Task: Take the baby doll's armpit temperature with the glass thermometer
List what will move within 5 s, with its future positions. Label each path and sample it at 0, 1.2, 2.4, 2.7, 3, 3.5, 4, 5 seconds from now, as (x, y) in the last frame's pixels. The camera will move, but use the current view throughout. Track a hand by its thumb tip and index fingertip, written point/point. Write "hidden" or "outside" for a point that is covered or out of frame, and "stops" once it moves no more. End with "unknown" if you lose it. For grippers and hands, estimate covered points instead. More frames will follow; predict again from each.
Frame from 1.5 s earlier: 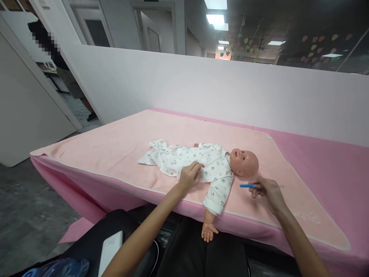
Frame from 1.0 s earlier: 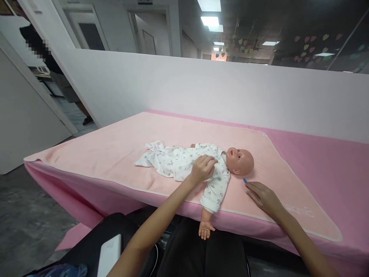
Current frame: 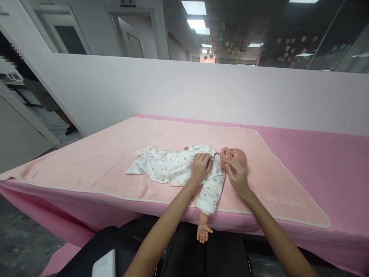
left hand: (211, 160)/(213, 160) (209, 158)/(210, 156) (208, 157)/(209, 158) (209, 158)/(210, 159) (197, 159)/(198, 156) (197, 162)/(199, 162) (197, 161)/(201, 162) (191, 164)/(194, 161)
right hand: (227, 166)/(222, 162) (214, 159)/(211, 153) (212, 158)/(209, 153) (212, 157)/(210, 152) (215, 157)/(211, 154) (213, 160)/(208, 157) (203, 164)/(199, 163) (205, 162)/(202, 163)

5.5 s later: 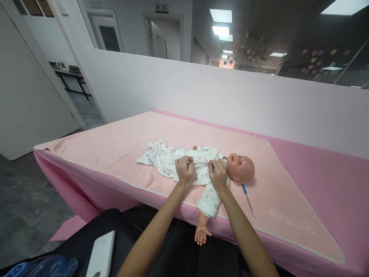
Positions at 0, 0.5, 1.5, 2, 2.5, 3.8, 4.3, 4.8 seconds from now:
right hand: (211, 164)/(208, 164) (199, 166)/(194, 164) (196, 167)/(193, 165) (195, 167)/(194, 166) (196, 167)/(193, 167) (207, 168)/(204, 164) (235, 185)/(234, 181) (251, 200)/(250, 199)

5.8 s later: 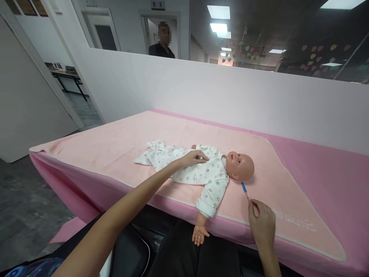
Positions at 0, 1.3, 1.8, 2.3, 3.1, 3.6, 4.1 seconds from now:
glass thermometer with blue end: (248, 198) (248, 198) (249, 192) (218, 150) hidden hidden hidden
left hand: (207, 162)/(209, 161) (203, 141)/(205, 141) (210, 134)/(210, 134) (208, 132)/(213, 133) (210, 135)/(214, 136) (188, 156)/(191, 160) (210, 141)/(209, 142)
right hand: (251, 203)/(250, 203) (248, 202)/(249, 204) (255, 198)/(252, 198) (221, 150)/(218, 154) (218, 141)/(219, 136) (224, 163)/(222, 167) (239, 152)/(237, 153)

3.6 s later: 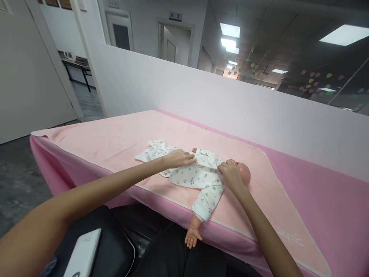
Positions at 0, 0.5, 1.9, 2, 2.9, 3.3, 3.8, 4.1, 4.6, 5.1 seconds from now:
left hand: (188, 158)/(190, 162) (211, 147)/(209, 147) (209, 154)/(200, 155) stops
right hand: (222, 170)/(219, 174) (237, 161)/(235, 161) (246, 172)/(243, 171) (248, 173)/(244, 172) (247, 172)/(245, 172) (247, 172)/(244, 172) (247, 171)/(244, 171) (247, 171)/(244, 171) (247, 172)/(244, 171) (248, 169)/(240, 168)

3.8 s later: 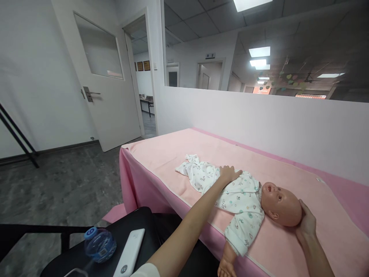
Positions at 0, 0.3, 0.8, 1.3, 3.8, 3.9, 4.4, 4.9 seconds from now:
white patterned baby onesie: (223, 188) (223, 188) (223, 188) (223, 188) (219, 181) stops
left hand: (242, 171)/(233, 171) (242, 170)/(233, 171) (242, 170)/(233, 171) (242, 170)/(233, 170) (249, 171)/(250, 172) (246, 168)/(247, 170) (247, 169)/(248, 167) (256, 184)/(257, 188)
right hand: (296, 200)/(292, 199) (296, 200)/(292, 199) (296, 200)/(291, 199) (298, 197)/(285, 193) (290, 195)/(289, 196) (262, 189)/(260, 192) (257, 175)/(256, 180) (301, 166)/(297, 161)

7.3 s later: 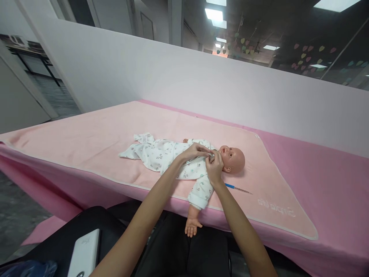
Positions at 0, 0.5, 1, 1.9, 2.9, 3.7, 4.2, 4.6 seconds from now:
left hand: (209, 155)/(212, 153) (209, 153)/(210, 152) (208, 156)/(210, 152) (198, 156)/(201, 154) (195, 156)/(198, 153) (194, 155)/(197, 152) (194, 156)/(194, 152) (193, 155)/(192, 154)
right hand: (210, 156)/(209, 152) (208, 157)/(211, 151) (210, 156)/(210, 153) (202, 156)/(195, 155) (199, 156)/(197, 154) (200, 155)/(197, 154) (196, 157)/(195, 156) (196, 158)/(194, 158)

